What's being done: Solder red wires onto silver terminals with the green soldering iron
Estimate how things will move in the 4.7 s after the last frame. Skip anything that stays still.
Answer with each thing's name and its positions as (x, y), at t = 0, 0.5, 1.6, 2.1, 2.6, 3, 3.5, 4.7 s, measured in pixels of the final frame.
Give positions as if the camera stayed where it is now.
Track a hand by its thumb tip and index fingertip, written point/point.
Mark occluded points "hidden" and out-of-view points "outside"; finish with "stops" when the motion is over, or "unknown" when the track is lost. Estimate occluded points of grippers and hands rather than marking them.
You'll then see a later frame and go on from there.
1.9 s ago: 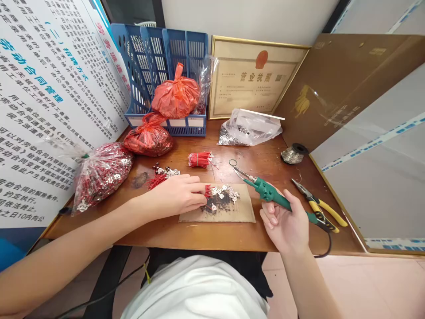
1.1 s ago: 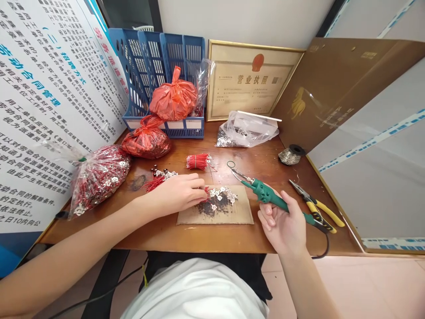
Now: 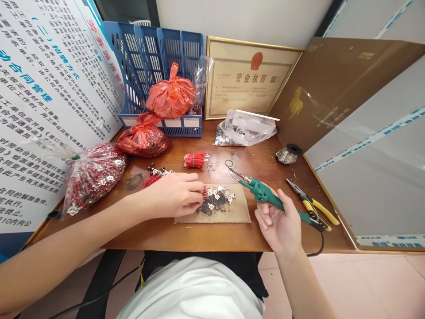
green soldering iron: (267, 196) (268, 195) (268, 195) (269, 196) (272, 197) (274, 199) (265, 211) (260, 218)
left hand: (202, 201)/(196, 204) (204, 204)/(197, 210) (207, 197)/(206, 202) (204, 197)/(202, 203) (202, 197)/(201, 201) (199, 199)/(200, 203) (199, 202)/(200, 205) (200, 206)/(199, 209)
right hand: (276, 191)/(261, 188) (276, 190)/(260, 187) (277, 190)/(259, 185) (278, 190)/(259, 186) (286, 195)/(264, 182) (287, 197)/(266, 186) (266, 205)/(255, 197) (256, 212)/(249, 207)

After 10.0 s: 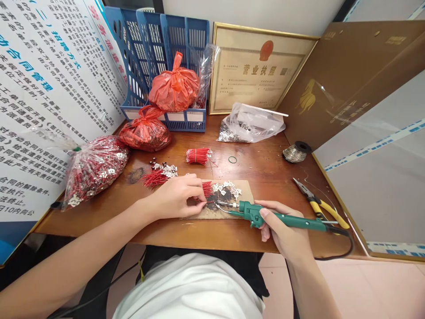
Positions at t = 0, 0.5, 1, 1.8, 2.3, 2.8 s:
green soldering iron: (262, 215) (262, 215) (263, 216) (271, 212) (280, 205) (284, 201)
right hand: (259, 209)/(253, 203) (260, 208)/(254, 203) (260, 208)/(255, 203) (272, 204)/(263, 199) (287, 204)/(270, 194) (296, 192)/(283, 215)

